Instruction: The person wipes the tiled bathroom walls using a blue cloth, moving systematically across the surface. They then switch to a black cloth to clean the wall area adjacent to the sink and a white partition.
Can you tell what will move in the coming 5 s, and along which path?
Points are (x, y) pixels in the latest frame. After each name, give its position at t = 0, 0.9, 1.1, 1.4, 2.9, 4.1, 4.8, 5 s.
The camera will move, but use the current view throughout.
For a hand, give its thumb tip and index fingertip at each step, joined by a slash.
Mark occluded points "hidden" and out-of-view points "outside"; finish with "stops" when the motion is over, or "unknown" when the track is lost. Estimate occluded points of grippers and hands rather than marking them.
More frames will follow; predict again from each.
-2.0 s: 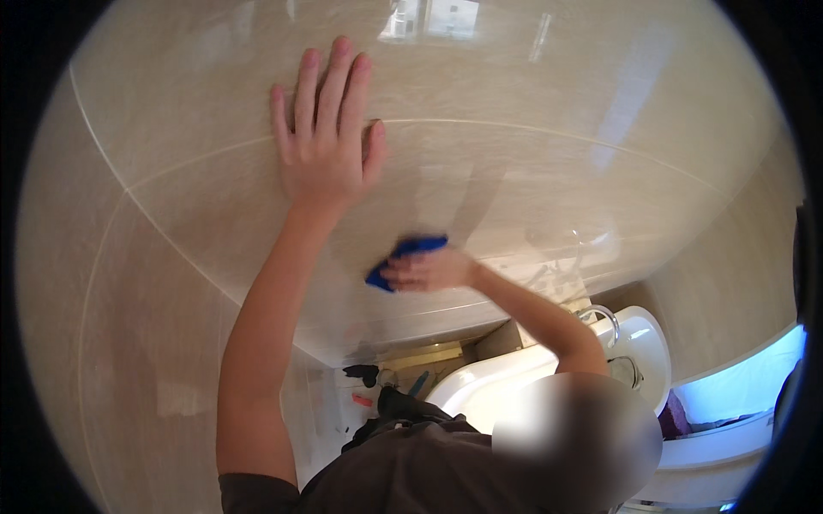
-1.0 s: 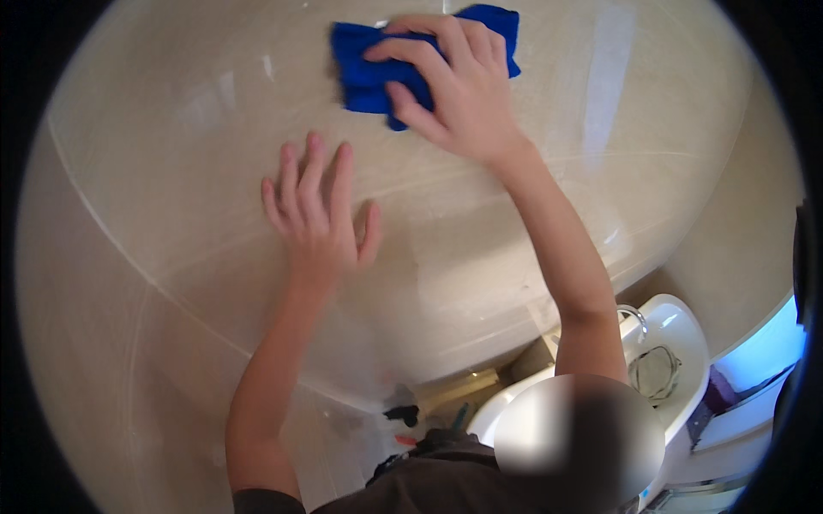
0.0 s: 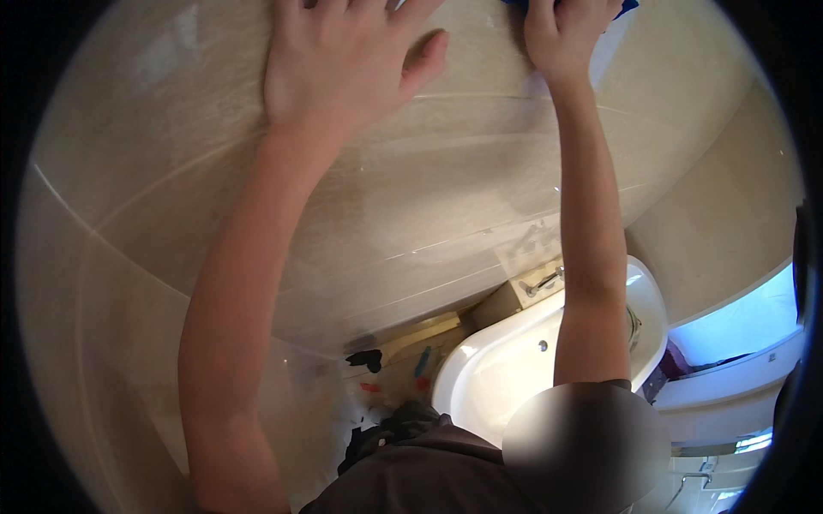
blue cleaning cloth: (625, 6) (452, 177) (434, 209) (407, 268) (526, 110) (557, 70) (569, 79) (573, 82)
left hand: (432, 35)/outside (396, 112)/(440, 56) (414, 128)/(457, 84) (417, 130)/(443, 81) (417, 128)/(435, 105) (505, 89)/(538, 25) (499, 89)/(532, 30) (499, 86)/(531, 19)
right hand: outside (422, 198)/(418, 187) (407, 227)/(403, 220) (390, 278)/(395, 265) (502, 120)/(524, 94) (524, 82)/(535, 56) (574, 12)/outside (549, 88)/(563, 59)

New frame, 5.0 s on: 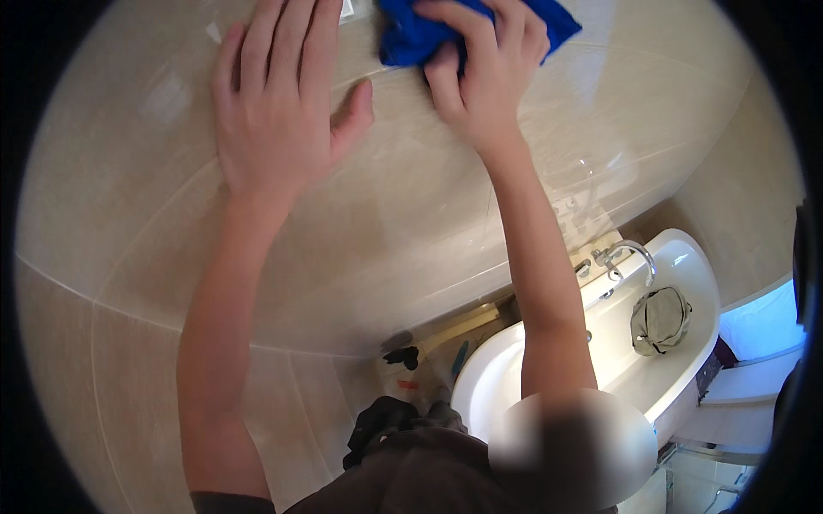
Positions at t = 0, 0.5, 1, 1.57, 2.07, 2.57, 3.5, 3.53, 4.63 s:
blue cleaning cloth: (469, 26) (475, 201) (472, 257) (468, 264) (472, 267) (479, 215) (407, 232) (408, 228) (603, 12)
left hand: (354, 78)/outside (376, 78)/(396, 5) (380, 89)/(399, 13) (387, 84)/(410, 9) (384, 84)/(407, 5) (344, 80)/(364, 9) (378, 91)/(392, 15) (377, 91)/(390, 16) (474, 63)/(499, 4)
right hand: (443, 46)/(430, 2) (458, 214)/(465, 196) (468, 261)/(488, 255) (481, 266)/(482, 268) (469, 270)/(478, 272) (476, 225)/(498, 216) (384, 245)/(382, 231) (387, 236)/(386, 222) (592, 20)/(607, 0)

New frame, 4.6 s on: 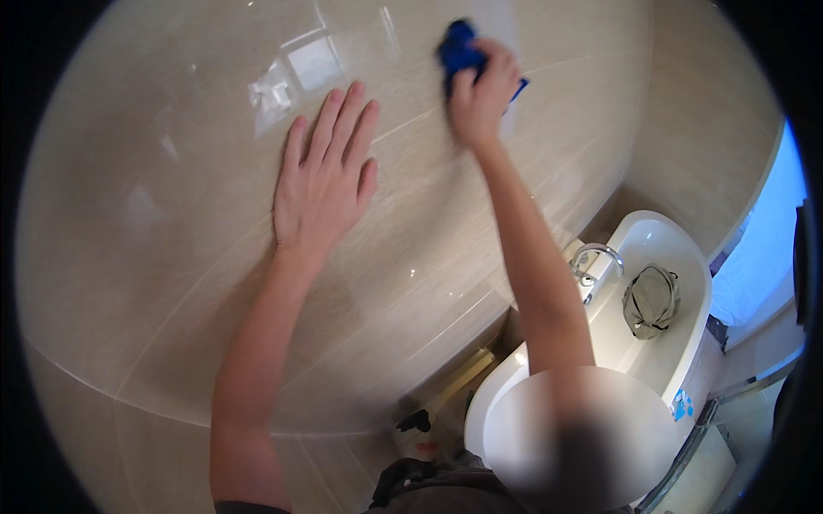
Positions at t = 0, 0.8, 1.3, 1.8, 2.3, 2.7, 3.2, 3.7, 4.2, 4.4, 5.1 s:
blue cleaning cloth: (471, 60) (437, 133) (474, 111) (452, 212) (484, 160) (468, 251) (486, 226) (470, 269) (492, 254) (491, 297) (513, 429)
left hand: (370, 162)/(373, 105) (390, 162)/(392, 105) (414, 167)/(420, 109) (413, 178)/(419, 124) (415, 186)/(414, 129) (417, 188)/(427, 140) (426, 213)/(439, 169) (423, 208)/(439, 166) (440, 236)/(448, 189) (436, 238)/(445, 192) (409, 423)/(406, 406)
right hand: (463, 74)/(470, 48) (423, 149)/(422, 124) (469, 121)/(479, 98) (444, 223)/(451, 200) (482, 174)/(492, 154) (465, 257)/(479, 243) (484, 234)/(496, 220) (466, 272)/(482, 268) (485, 263)/(500, 252) (490, 299)/(501, 299) (511, 415)/(501, 421)

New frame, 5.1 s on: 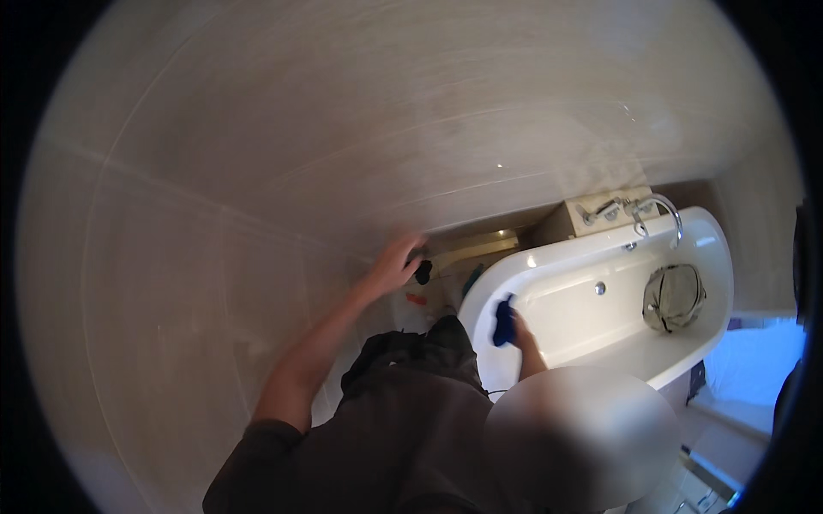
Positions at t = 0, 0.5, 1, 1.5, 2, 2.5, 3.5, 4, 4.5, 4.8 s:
blue cleaning cloth: (504, 323) (470, 349) (553, 467) (545, 471) (554, 498) (591, 474) (676, 439) (745, 363) (797, 298) hidden
left hand: (417, 262)/(422, 242) (359, 353)/(359, 347) (361, 350)/(361, 345) (350, 363)/(346, 360) (514, 412)/(511, 403) (589, 415)/(585, 409) (712, 392)/(709, 389) (750, 356)/(748, 350) unknown
right hand: (509, 306)/(497, 307) (471, 341)/(465, 340) (556, 454)/(557, 455) (545, 466)/(559, 456) (561, 489)/(562, 489) (601, 467)/(598, 465) (686, 434)/(680, 432) (747, 360)/(753, 352) unknown

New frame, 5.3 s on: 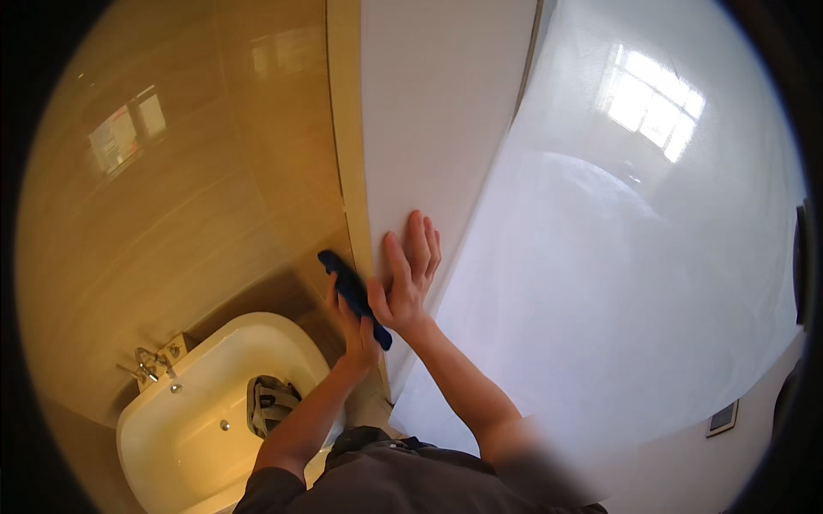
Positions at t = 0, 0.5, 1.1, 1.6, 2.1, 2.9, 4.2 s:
blue cleaning cloth: (354, 297) (360, 267) (392, 240) (314, 132) (316, 149) (302, 129) (391, 277)
left hand: (364, 302)/(337, 268) (376, 290)/(354, 249) (401, 269)/(409, 236) (329, 152)/(312, 109) (329, 167)/(311, 126) (317, 147)/(295, 111) (401, 306)/(400, 277)
right hand: (374, 276)/(388, 232) (394, 270)/(415, 224) (426, 284)/(447, 224) (405, 219)/(468, 167) (403, 219)/(457, 166) (399, 241)/(444, 190) (405, 332)/(459, 270)

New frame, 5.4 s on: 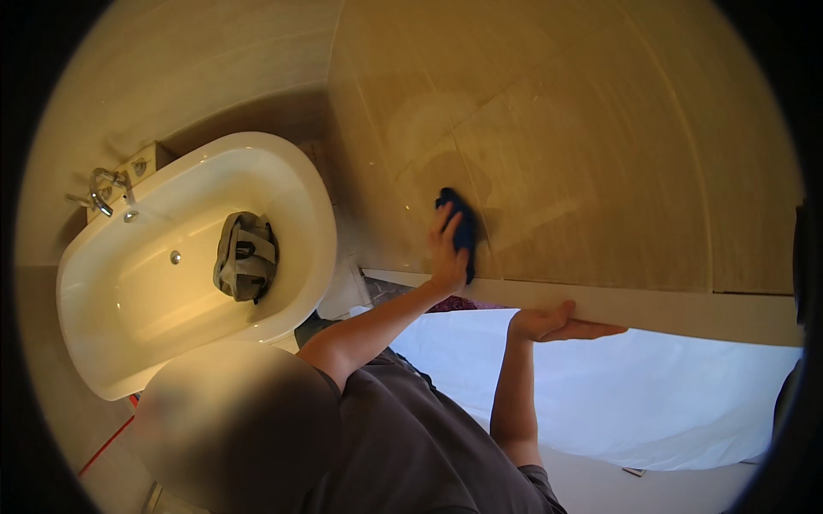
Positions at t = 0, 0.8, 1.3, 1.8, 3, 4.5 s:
blue cleaning cloth: (459, 231) (620, 143) (662, 235) (556, 160) (488, 139) (478, 24)
left hand: (465, 244)/(457, 213) (622, 194)/(635, 129) (644, 262)/(696, 257) (562, 197)/(590, 155) (494, 172)/(490, 132) (488, 41)/(478, 2)
right hand: (570, 302)/(628, 319) (558, 290)/(610, 301) (644, 323)/(687, 317) (675, 250)/(681, 225) (674, 272)/(673, 250) (555, 125)/(586, 83)

